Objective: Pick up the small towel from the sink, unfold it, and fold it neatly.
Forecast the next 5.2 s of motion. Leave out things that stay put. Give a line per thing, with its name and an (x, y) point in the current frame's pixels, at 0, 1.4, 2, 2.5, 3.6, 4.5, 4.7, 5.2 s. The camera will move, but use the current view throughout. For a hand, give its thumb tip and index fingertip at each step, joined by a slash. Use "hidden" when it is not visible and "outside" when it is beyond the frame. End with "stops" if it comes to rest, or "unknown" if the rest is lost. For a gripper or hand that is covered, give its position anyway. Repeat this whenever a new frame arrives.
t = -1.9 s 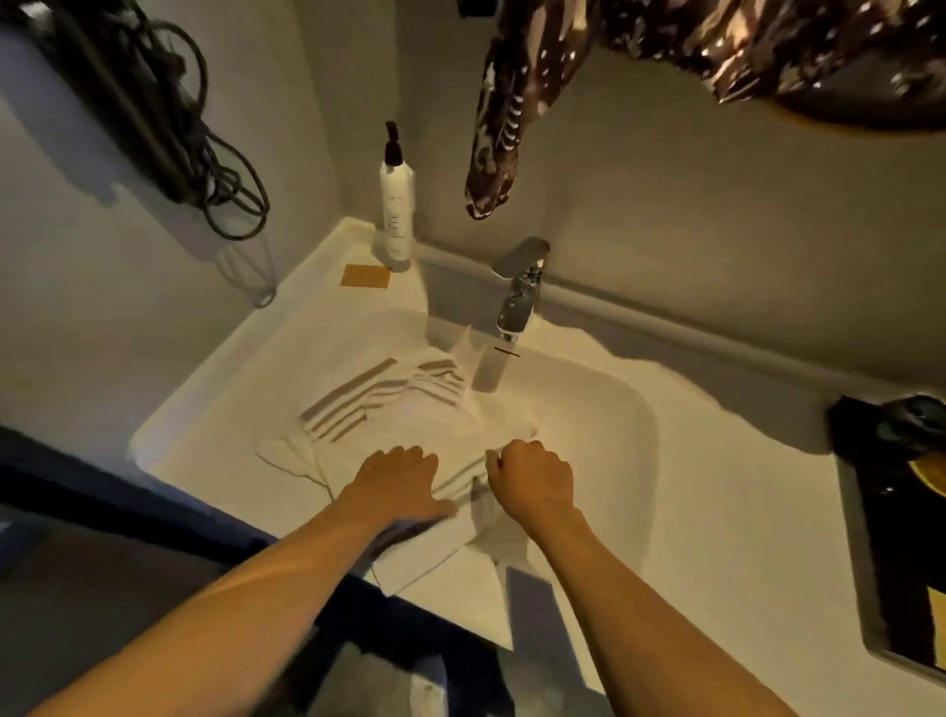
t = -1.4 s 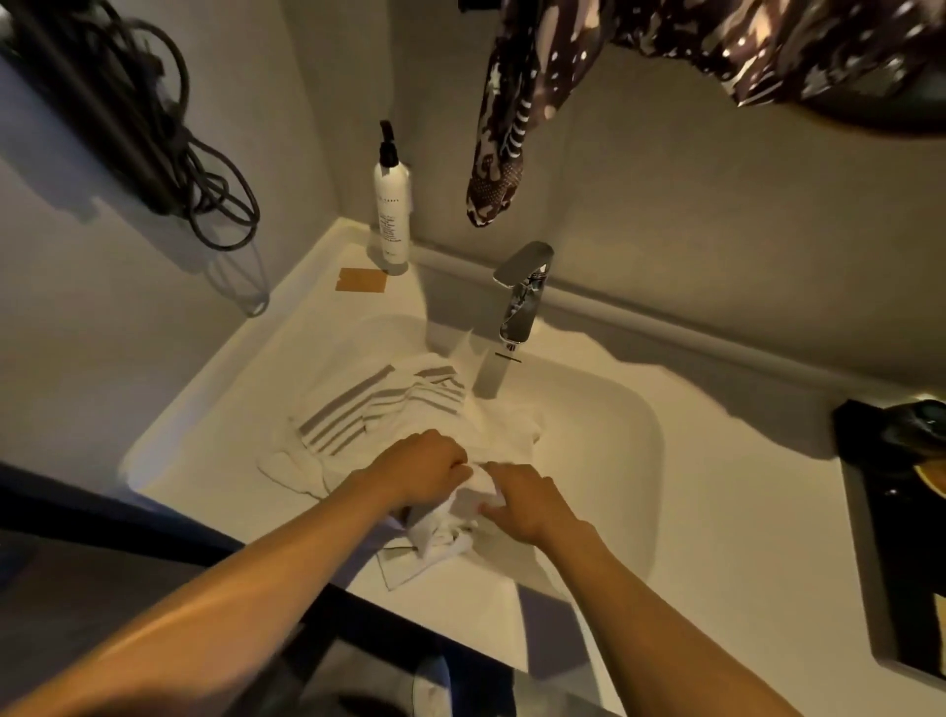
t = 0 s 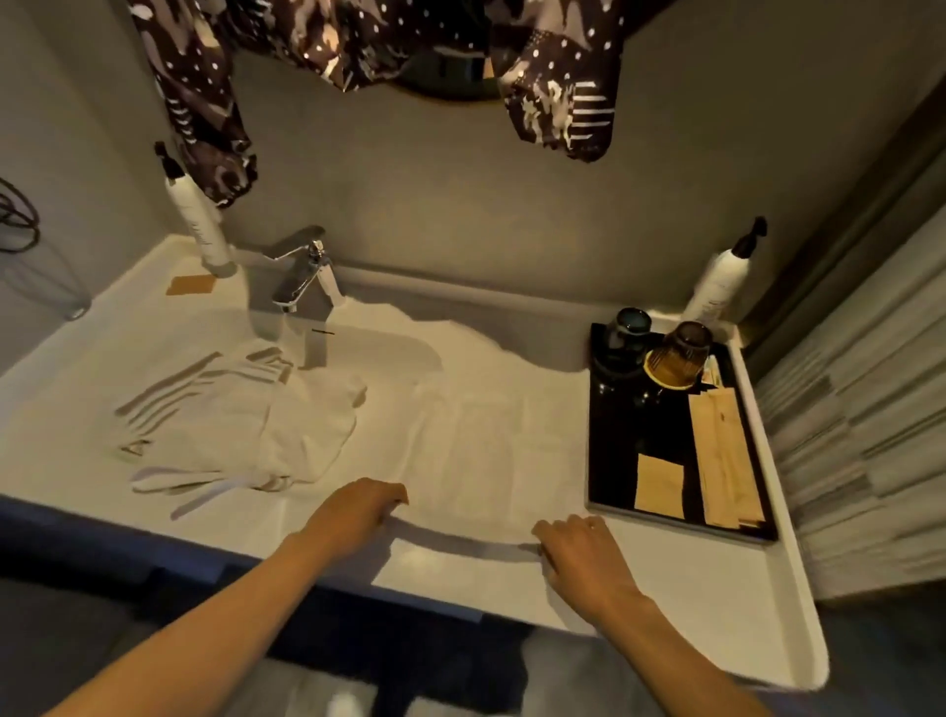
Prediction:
small white towel with gray stripes: (476, 466) (467, 519) (498, 515) (494, 508) (484, 523) (586, 454) (631, 423) (634, 401)
left hand: (374, 518)/(401, 512) (443, 572)/(460, 540) (449, 487)/(467, 500) (474, 504)/(480, 468) (451, 491)/(436, 489) (562, 436)/(559, 434) (609, 397)/(588, 388) (626, 419)/(638, 393)
right hand: (560, 587)/(551, 573) (536, 518)/(552, 520) (511, 463)/(540, 488) (528, 521)/(544, 541) (519, 513)/(533, 544) (625, 454)/(624, 434) (671, 414)/(680, 401) (663, 421)/(654, 401)

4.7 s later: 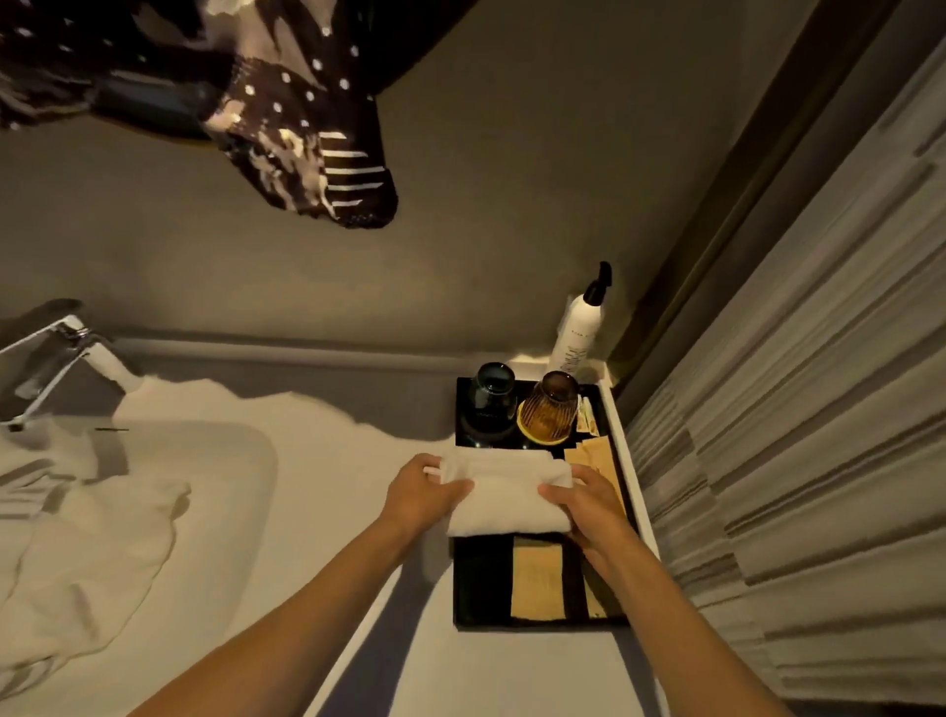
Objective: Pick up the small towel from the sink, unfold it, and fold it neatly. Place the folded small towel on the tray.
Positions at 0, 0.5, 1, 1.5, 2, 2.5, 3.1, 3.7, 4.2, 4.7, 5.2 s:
small white towel with gray stripes: (506, 492) (511, 459) (528, 450) stops
small white towel with gray stripes: outside outside outside outside outside outside (205, 605) (351, 603) (345, 661) (308, 521) (319, 657)
left hand: (469, 483)/(447, 470) (495, 497)/(507, 461) (225, 523)/(233, 505) outside outside outside (202, 507)/(224, 539) (322, 547)/(354, 534) (215, 665)/(196, 645) (152, 463)/(184, 479) outside/(139, 705)
right hand: (540, 491)/(548, 471) (537, 491)/(526, 465) (296, 466)/(292, 471) (62, 575)/(67, 584) (10, 569)/(7, 588) outside (230, 485)/(209, 516) (374, 560)/(358, 557) (466, 626)/(457, 661) (409, 485)/(425, 469) (432, 697)/(442, 715)

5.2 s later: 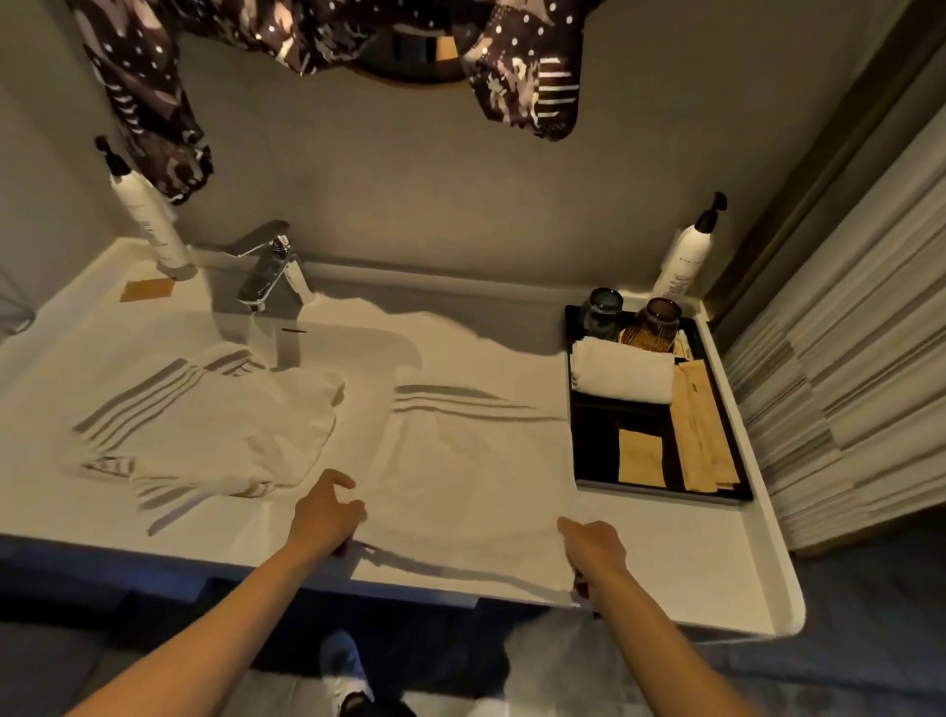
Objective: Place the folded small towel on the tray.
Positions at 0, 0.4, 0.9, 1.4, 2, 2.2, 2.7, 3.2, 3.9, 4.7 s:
small white towel with gray stripes: (470, 488) (459, 478) (479, 454) (464, 500) (435, 500) (436, 499) (459, 507) (537, 502) (487, 497) (465, 487)
left hand: (358, 515)/(352, 495) (350, 478)/(353, 480) (387, 453)/(351, 451) (379, 485)/(352, 457) (499, 494)/(476, 488) (490, 476)/(495, 490) (459, 508)/(473, 485) (496, 495)/(504, 477) (473, 553)/(479, 491) (468, 449)/(476, 470)
right hand: (558, 525)/(562, 544) (533, 489)/(538, 491) (548, 469)/(554, 492) (536, 487)/(556, 505) (540, 519)/(518, 497) (544, 466)/(546, 481) (519, 480)/(528, 468) (585, 450)/(594, 447) (512, 516)/(500, 508) (437, 513)/(442, 516)

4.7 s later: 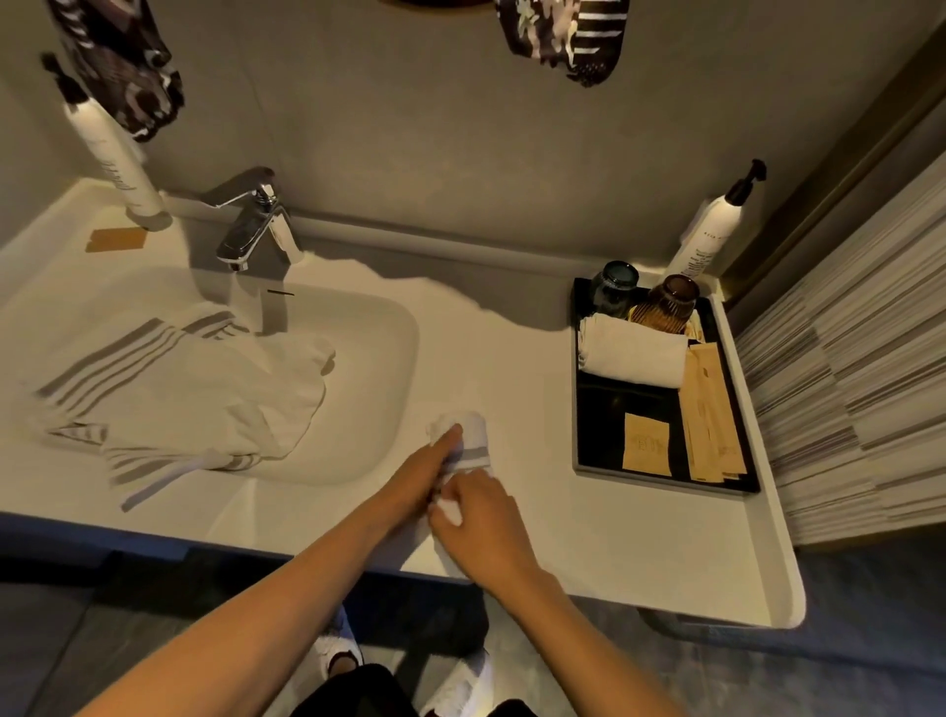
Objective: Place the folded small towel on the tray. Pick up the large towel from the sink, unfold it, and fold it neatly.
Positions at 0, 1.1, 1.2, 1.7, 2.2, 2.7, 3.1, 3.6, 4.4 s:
small white towel with gray stripes: (461, 466) (575, 443) (601, 438) (620, 406) (633, 403) stops
large white towel with gray stripes: (170, 399) (170, 399) (170, 399) (170, 399) (170, 399) (170, 399) (192, 411) (195, 402) (233, 409)
left hand: (470, 433)/(476, 453) (548, 406)/(531, 394) (575, 398)/(556, 395) (610, 439)/(612, 419) (571, 377)/(561, 379) (210, 393)/(216, 379) (179, 435)/(173, 446) (152, 415)/(149, 430) (115, 362)/(135, 346)
right hand: (435, 500)/(440, 503) (622, 444)/(627, 435) (660, 430)/(662, 429) (656, 426)/(651, 406) (599, 359)/(589, 352) (291, 357)/(291, 365) (213, 444)/(219, 456) (204, 418)/(256, 410) (201, 320)/(207, 329)

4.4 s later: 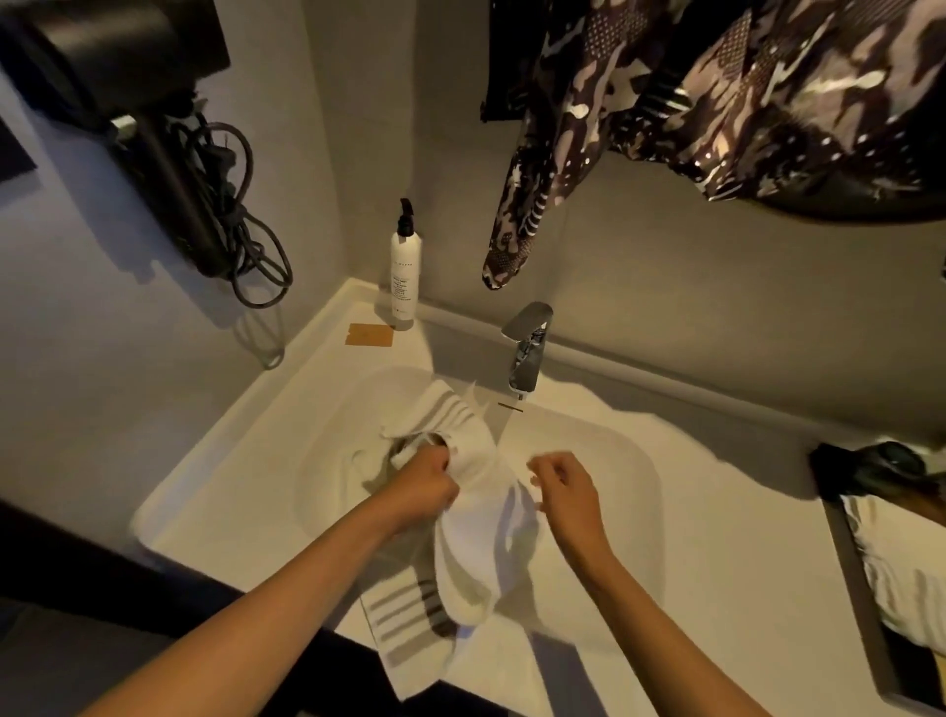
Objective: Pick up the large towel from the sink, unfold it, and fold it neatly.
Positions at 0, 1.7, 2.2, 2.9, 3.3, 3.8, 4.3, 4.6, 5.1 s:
large white towel with gray stripes: (466, 525) (705, 498) (894, 664) (930, 697) (864, 658) outside (925, 679) (910, 666) (897, 634)
left hand: (447, 495)/(461, 478) (594, 375)/(616, 377) outside outside outside (889, 619)/(840, 595) (691, 604)/(658, 598) (725, 485)/(651, 463) (851, 472)/(842, 468)
right hand: (529, 465)/(527, 472) outside outside outside outside outside outside outside outside

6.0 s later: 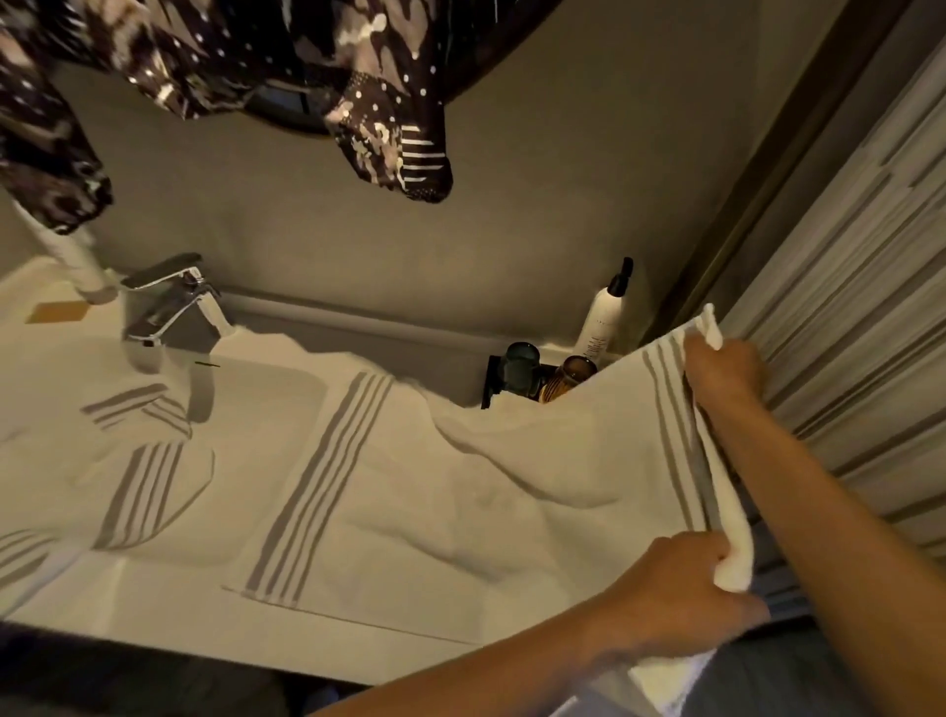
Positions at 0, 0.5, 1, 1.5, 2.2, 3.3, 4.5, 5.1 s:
large white towel with gray stripes: (495, 510) (475, 521) (411, 498) (382, 476) (381, 483) (346, 564) (358, 557) (341, 570)
left hand: (759, 598)/(727, 582) (725, 546)/(708, 575) (367, 440)/(371, 449) (286, 433)/(285, 435) (365, 353)/(367, 340) (205, 620)/(224, 567) (428, 456)/(429, 439) outside/(280, 651)
right hand: (694, 331)/(699, 351) (655, 374)/(667, 390) (446, 321)/(437, 328) (361, 439)/(362, 455) (335, 491)/(348, 458) outside/(320, 638) (397, 595)/(403, 563) outside/(399, 671)

